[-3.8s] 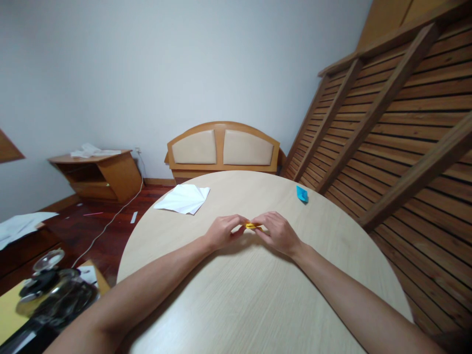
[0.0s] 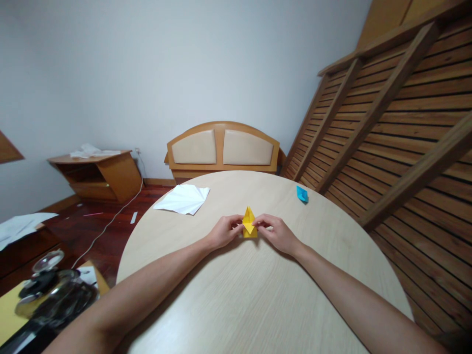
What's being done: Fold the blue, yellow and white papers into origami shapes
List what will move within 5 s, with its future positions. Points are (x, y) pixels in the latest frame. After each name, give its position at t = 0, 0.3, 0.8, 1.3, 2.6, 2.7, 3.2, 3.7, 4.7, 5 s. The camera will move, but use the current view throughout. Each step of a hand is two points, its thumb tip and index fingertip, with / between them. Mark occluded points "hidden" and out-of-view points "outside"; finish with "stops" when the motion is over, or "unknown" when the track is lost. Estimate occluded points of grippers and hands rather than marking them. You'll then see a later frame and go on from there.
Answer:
left hand: (246, 227)/(251, 223) (245, 227)/(245, 214) (242, 227)/(247, 226) (245, 227)/(244, 220) (244, 226)/(252, 221) (244, 225)/(252, 221) (244, 224)/(251, 222) (246, 226)/(248, 227) (248, 232)/(248, 234) (247, 231)/(247, 233)
right hand: (257, 226)/(252, 227) (258, 227)/(251, 230) (255, 227)/(251, 226) (255, 226)/(255, 218) (259, 228)/(252, 224) (259, 228)/(251, 223) (258, 226)/(252, 226) (254, 227)/(253, 227) (254, 231)/(257, 235) (255, 231)/(257, 234)

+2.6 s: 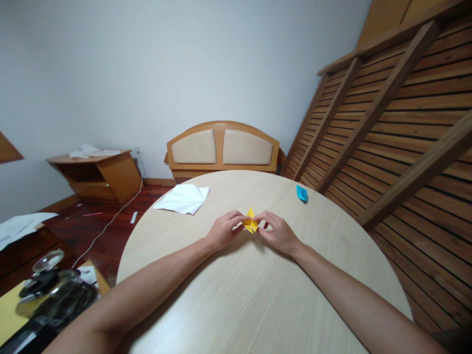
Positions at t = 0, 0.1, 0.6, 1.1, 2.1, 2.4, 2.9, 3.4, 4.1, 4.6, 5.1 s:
left hand: (243, 225)/(252, 220) (243, 225)/(252, 221) (244, 224)/(251, 221) (246, 226)/(248, 226) (248, 232)/(247, 233) (247, 231)/(247, 233) (246, 229)/(247, 231) stops
right hand: (258, 227)/(251, 224) (258, 227)/(251, 223) (258, 226)/(252, 225) (254, 226)/(253, 227) (254, 231)/(257, 234) (255, 231)/(257, 233) stops

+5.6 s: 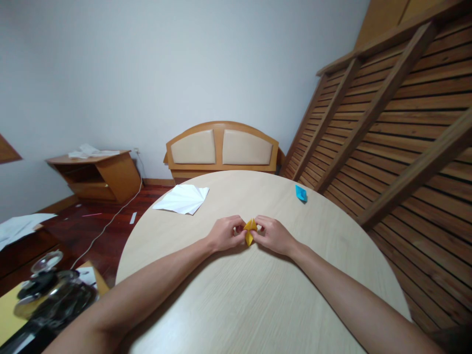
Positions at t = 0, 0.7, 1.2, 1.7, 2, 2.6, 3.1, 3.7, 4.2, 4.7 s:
yellow origami paper: (250, 231) (250, 229) (250, 231) (250, 231) (250, 231) (250, 232) (250, 234) (250, 234) (252, 240) (252, 240)
right hand: (252, 231)/(256, 235) (257, 231)/(257, 232) (255, 225)/(247, 217) (254, 224)/(252, 221) (254, 225)/(254, 224) (255, 223)/(253, 222) (251, 224)/(249, 226) (249, 230)/(246, 228) (251, 225)/(249, 224) (250, 225)/(248, 221)

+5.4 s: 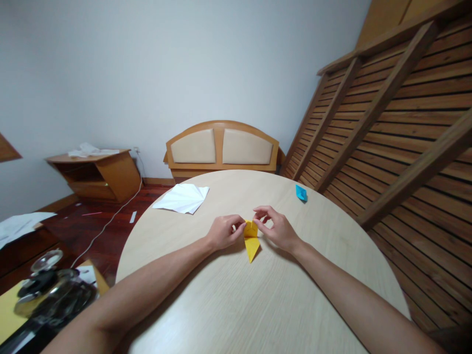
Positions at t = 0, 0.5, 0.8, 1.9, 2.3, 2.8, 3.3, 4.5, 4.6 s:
yellow origami paper: (251, 239) (252, 238) (252, 238) (297, 208) (311, 204) stops
white paper sheet: (182, 199) (182, 199) (182, 199) (182, 199) (182, 199) (182, 199) (182, 199) (198, 200) (217, 202)
left hand: (244, 225)/(244, 229) (244, 224)/(245, 226) (245, 224)/(246, 224) (242, 230)/(245, 225) (242, 230)/(244, 225) (242, 230)/(244, 224) (242, 230)/(244, 225) (222, 214)/(219, 213) (232, 223)/(233, 220)
right hand: (255, 220)/(253, 211) (255, 226)/(252, 216) (256, 229)/(251, 223) (305, 205)/(307, 203) (318, 204)/(321, 202) (317, 203)/(321, 200) (314, 202)/(324, 194) (262, 233)/(258, 219) (262, 232)/(259, 216)

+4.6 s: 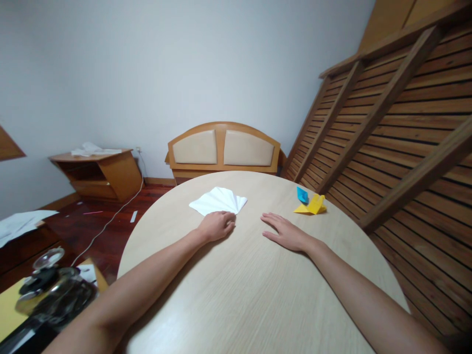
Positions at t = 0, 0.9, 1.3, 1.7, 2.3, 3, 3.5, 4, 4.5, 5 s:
white paper sheet: (218, 203) (249, 233) (256, 240) (250, 245) (251, 243) (250, 241) (250, 240) (244, 236) (242, 233) (241, 227)
left hand: (233, 224)/(234, 221) (248, 243)/(250, 226) (247, 237)/(242, 235) (246, 238)/(250, 223) (249, 238)/(249, 221) (248, 235)/(247, 219) (247, 235)/(246, 219) (244, 231)/(243, 217) (235, 223)/(236, 212) (244, 231)/(244, 219)
right hand: (263, 233)/(259, 218) (257, 230)/(250, 221) (250, 238)/(249, 222) (249, 247)/(245, 225) (260, 231)/(254, 222) (259, 231)/(259, 218) (261, 233)/(260, 219) (245, 246)/(237, 229) (259, 249)/(250, 237) (255, 246)/(246, 232)

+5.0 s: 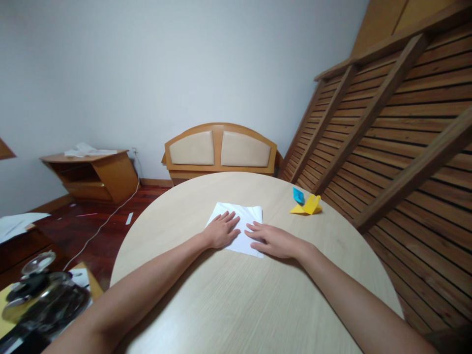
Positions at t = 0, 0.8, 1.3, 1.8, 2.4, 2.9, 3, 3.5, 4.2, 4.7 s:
white paper sheet: (237, 227) (234, 221) (237, 218) (237, 217) (238, 216) (238, 216) (238, 216) (245, 221) stops
left hand: (241, 231)/(241, 219) (242, 232)/(244, 229) (243, 235)/(247, 233) (244, 230)/(236, 237) (241, 230)/(245, 229) (241, 233)/(245, 230) (240, 232)/(244, 229) (241, 233)/(240, 225) (244, 241)/(247, 224) (244, 238)/(247, 225)
right hand: (252, 247)/(243, 233) (255, 253)/(249, 238) (258, 237)/(254, 239) (257, 229)/(252, 225) (256, 227)/(251, 221) (257, 230)/(250, 229) (257, 232)/(251, 230) (255, 243)/(246, 243) (254, 244)/(247, 238) (253, 243)/(244, 236)

